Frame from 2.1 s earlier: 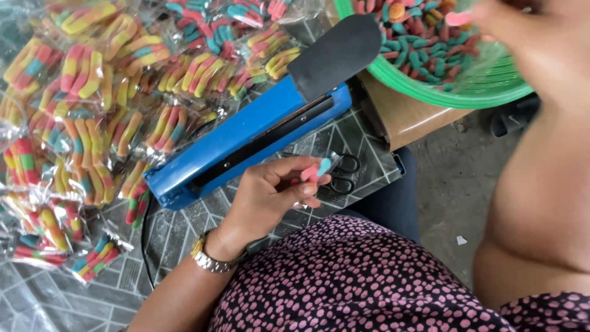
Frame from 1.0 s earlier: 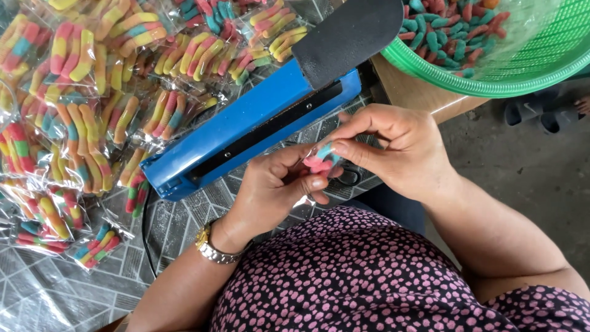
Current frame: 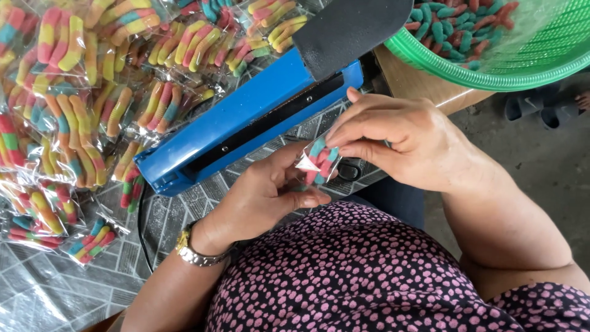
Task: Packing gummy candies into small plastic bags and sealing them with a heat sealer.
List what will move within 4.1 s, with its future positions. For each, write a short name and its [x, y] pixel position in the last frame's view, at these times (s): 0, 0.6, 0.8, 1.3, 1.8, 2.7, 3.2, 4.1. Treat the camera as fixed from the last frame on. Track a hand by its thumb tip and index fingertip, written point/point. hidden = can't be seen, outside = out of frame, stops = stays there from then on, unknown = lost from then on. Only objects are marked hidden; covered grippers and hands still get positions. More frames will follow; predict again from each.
clear plastic bag with pink and blue gummies: [320, 161] [320, 154] [320, 155] [319, 154] [308, 156] [320, 163] [309, 171] [330, 126]
left hand: [320, 198]/[326, 158] [317, 181]/[316, 162] [324, 176]/[313, 168] [324, 174]/[317, 162] [317, 171]/[311, 162] [319, 188]/[319, 145] [313, 185]/[296, 140] [314, 203]/[315, 175]
right hand: [339, 156]/[331, 145] [337, 151]/[339, 145] [333, 155]/[337, 150] [332, 156]/[324, 146] [325, 158]/[322, 158] [325, 168]/[344, 179] [313, 213]/[330, 204] [364, 152]/[414, 69]

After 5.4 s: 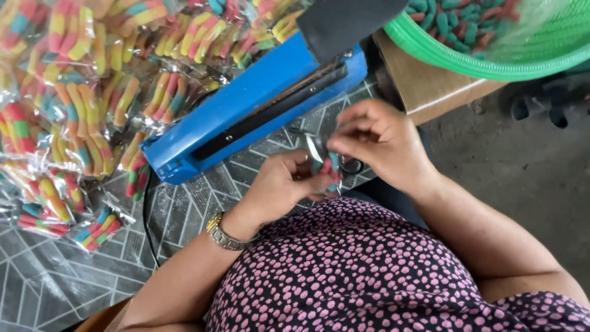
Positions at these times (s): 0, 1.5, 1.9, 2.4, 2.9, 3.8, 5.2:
clear plastic bag with pink and blue gummies: [324, 166] [264, 121] [267, 120] stops
blue heat sealer with black handle: [260, 104] [249, 114] [251, 114] [251, 118] stops
left hand: [332, 177]/[326, 171] [281, 149]/[295, 147] [283, 148]/[297, 148] [283, 148]/[296, 152] [291, 164]/[298, 146] [292, 164]/[297, 144] [291, 163]/[296, 141]
right hand: [335, 146]/[342, 119] [270, 1]/outside [282, 13]/outside [284, 18]/[282, 5] [290, 33]/[290, 23] [289, 33]/[294, 31] [291, 36]/[290, 33]

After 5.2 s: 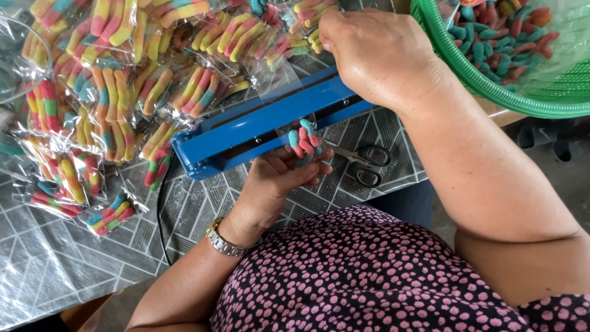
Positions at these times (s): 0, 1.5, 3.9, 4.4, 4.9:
left hand: [317, 168]/[323, 147] [306, 156]/[313, 157] [311, 168]/[317, 166] [312, 169]/[321, 163] [311, 169]/[319, 159]
right hand: [330, 44]/[328, 40] [300, 136]/[287, 123] [323, 8]/outside [326, 20]/[334, 18] [333, 33]/[334, 24]

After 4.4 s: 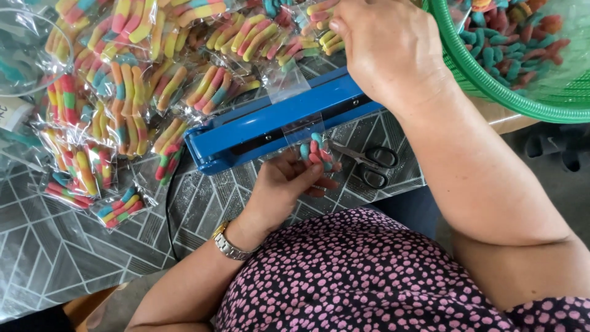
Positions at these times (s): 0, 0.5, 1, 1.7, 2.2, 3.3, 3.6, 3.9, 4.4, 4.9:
clear plastic bag with pink and blue gummies: [307, 134] [306, 135] [306, 134] [307, 134] [308, 134] [310, 137] [303, 144] [298, 148] [311, 148] [311, 146]
left hand: [320, 167]/[329, 162] [319, 167]/[327, 158] [319, 165]/[328, 163] [319, 166]/[327, 159] [320, 166]/[330, 159] [318, 164]/[319, 137] [319, 165]/[320, 139] [319, 165]/[319, 147] [317, 153]/[322, 132] [314, 149]/[318, 114]
right hand: [339, 21]/[346, 20] [344, 35]/[346, 26] [342, 36]/[342, 23] [347, 37]/[340, 18] [346, 41]/[337, 27] [340, 129]/[328, 102] [329, 147]/[304, 118] [314, 143]/[286, 120] [362, 126]/[341, 108] [370, 124]/[356, 108]

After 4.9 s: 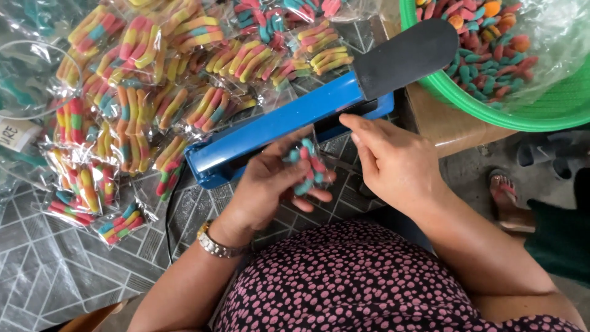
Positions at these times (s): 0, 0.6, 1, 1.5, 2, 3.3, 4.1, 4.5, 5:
clear plastic bag with pink and blue gummies: [304, 158] [326, 165] [311, 179] [319, 191] [329, 203] [319, 195] [321, 199] stops
left hand: [307, 160]/[311, 128] [331, 200]/[318, 135] [303, 172]/[307, 162] [317, 188]/[314, 181] [319, 201]/[326, 199] [316, 194]/[317, 185] [316, 197]/[318, 187] [318, 198]/[320, 189] [318, 194]/[319, 183]
right hand: [359, 135]/[345, 121] [335, 164]/[326, 155] [309, 203]/[318, 189] [328, 171]/[346, 171] [379, 156]/[370, 163] [497, 48]/[451, 21] [511, 75]/[473, 44] [498, 66]/[463, 33] [493, 50]/[490, 39]

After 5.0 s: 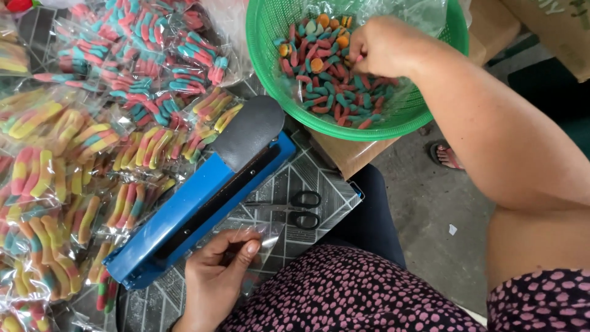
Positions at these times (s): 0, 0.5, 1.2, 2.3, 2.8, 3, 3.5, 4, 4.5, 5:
handful of pink and blue gummy worms: hidden hidden [344, 53] [372, 73] [371, 73] [371, 81] [363, 65] [367, 70] [357, 56] [316, 178]
right hand: [356, 71]/[352, 62] [344, 49]/[351, 60] [339, 46]/[336, 39] [352, 70]/[351, 69] [352, 74]/[342, 59] [351, 78]/[336, 56] [357, 57]/[352, 45] [352, 64]/[348, 54] [362, 46]/[351, 39] [330, 169]/[311, 155]

